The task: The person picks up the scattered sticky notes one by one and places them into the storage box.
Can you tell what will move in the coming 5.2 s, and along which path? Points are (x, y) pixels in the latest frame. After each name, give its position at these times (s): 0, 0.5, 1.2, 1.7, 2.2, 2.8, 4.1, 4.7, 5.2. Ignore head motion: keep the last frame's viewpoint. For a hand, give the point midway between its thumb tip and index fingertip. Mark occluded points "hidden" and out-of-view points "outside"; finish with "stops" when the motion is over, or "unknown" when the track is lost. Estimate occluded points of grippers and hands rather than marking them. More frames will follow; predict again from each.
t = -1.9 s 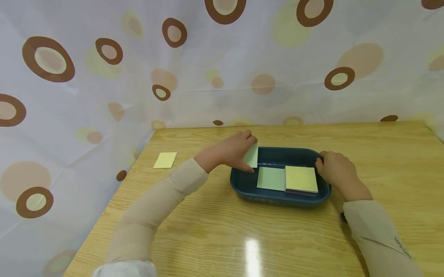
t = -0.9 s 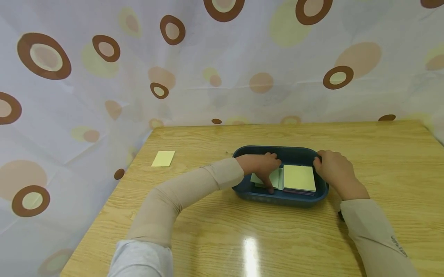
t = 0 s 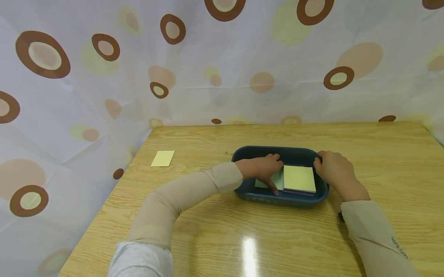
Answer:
yellow sticky note: (163, 158) (163, 158) (163, 158) (165, 157) (166, 157) (166, 157) (170, 160) (171, 159) (171, 150)
left hand: (283, 178) (266, 156) (180, 148) (174, 156) (174, 156) (173, 149) (179, 154) (179, 149) (181, 150)

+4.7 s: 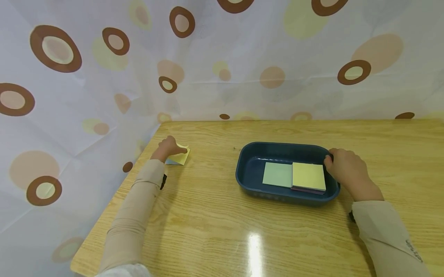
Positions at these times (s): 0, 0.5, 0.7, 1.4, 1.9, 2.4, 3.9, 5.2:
yellow sticky note: (179, 155) (179, 145) (183, 144) (238, 141) (272, 164) (279, 173) stops
light blue sticky note: (173, 162) (173, 162) (173, 162) (173, 162) (173, 162) (173, 162) (173, 162) (180, 156)
left hand: (186, 144) (189, 146) (191, 143) (244, 142) (276, 164) (285, 173) (288, 170) (188, 154)

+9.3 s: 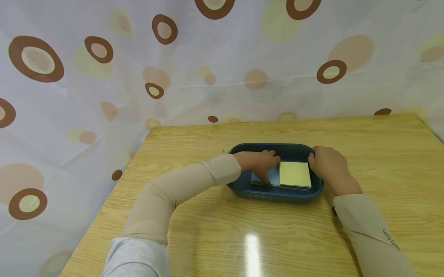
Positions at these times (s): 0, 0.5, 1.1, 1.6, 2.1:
left hand: (279, 171) (279, 173) (278, 172) (240, 150) unknown

